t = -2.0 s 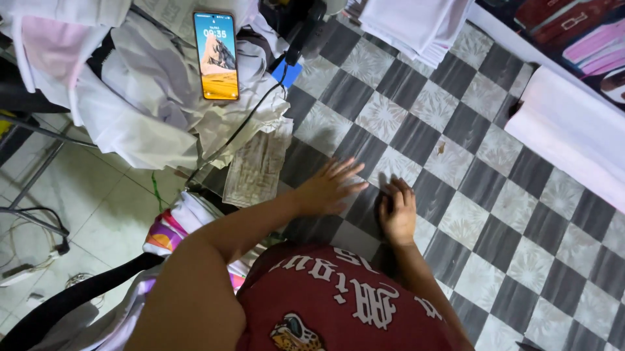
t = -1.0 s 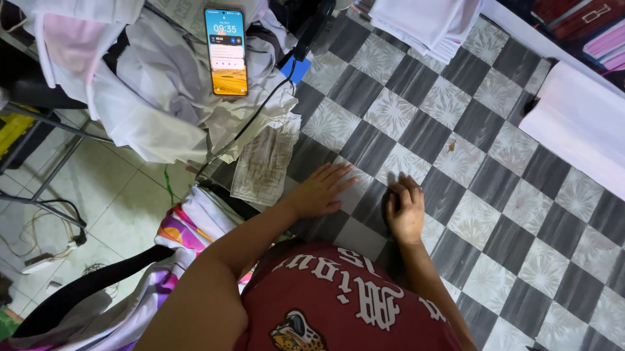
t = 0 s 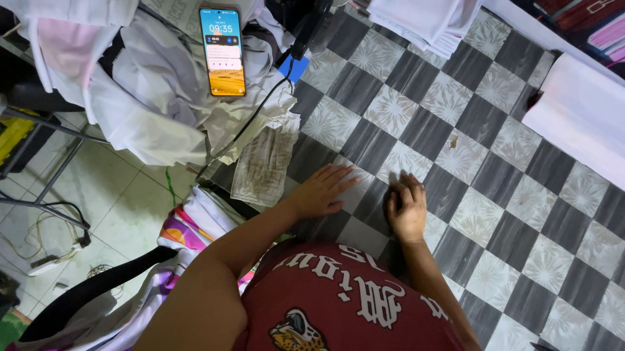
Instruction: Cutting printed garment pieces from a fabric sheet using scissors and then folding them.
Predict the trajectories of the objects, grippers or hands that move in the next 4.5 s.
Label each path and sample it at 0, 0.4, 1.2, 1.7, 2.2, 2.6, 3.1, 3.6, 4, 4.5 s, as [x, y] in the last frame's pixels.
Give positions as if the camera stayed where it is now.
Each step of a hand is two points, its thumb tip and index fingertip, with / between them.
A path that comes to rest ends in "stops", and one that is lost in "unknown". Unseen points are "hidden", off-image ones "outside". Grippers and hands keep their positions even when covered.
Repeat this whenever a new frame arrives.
left hand: [344, 201]/[359, 179] [324, 169]/[330, 149] [200, 87]/[206, 40] [236, 67]/[224, 48] [237, 71]/[224, 49] [238, 72]/[224, 49] [236, 80]/[210, 54] [233, 79]/[200, 54] [222, 81]/[195, 56] [211, 83]/[205, 57]

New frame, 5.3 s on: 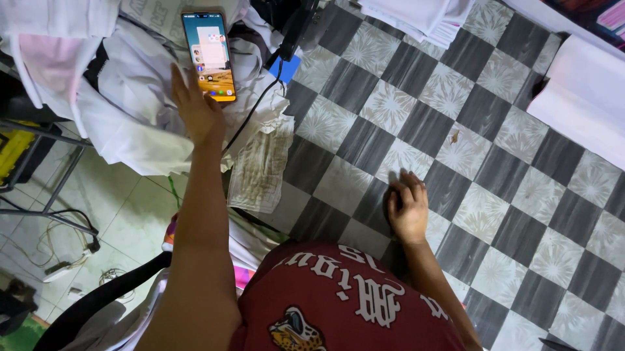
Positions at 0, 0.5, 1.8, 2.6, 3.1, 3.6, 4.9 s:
left hand: [202, 98]/[193, 66] [227, 100]/[181, 71] [227, 93]/[192, 67] [201, 109]/[212, 90] [210, 111]/[227, 101] [208, 111]/[221, 97] [458, 201]/[478, 179]
right hand: [394, 192]/[393, 182] [394, 191]/[392, 182] [394, 192]/[394, 182] [394, 191]/[393, 180] [395, 191]/[393, 181] [394, 192]/[393, 182] [589, 335]/[599, 329]

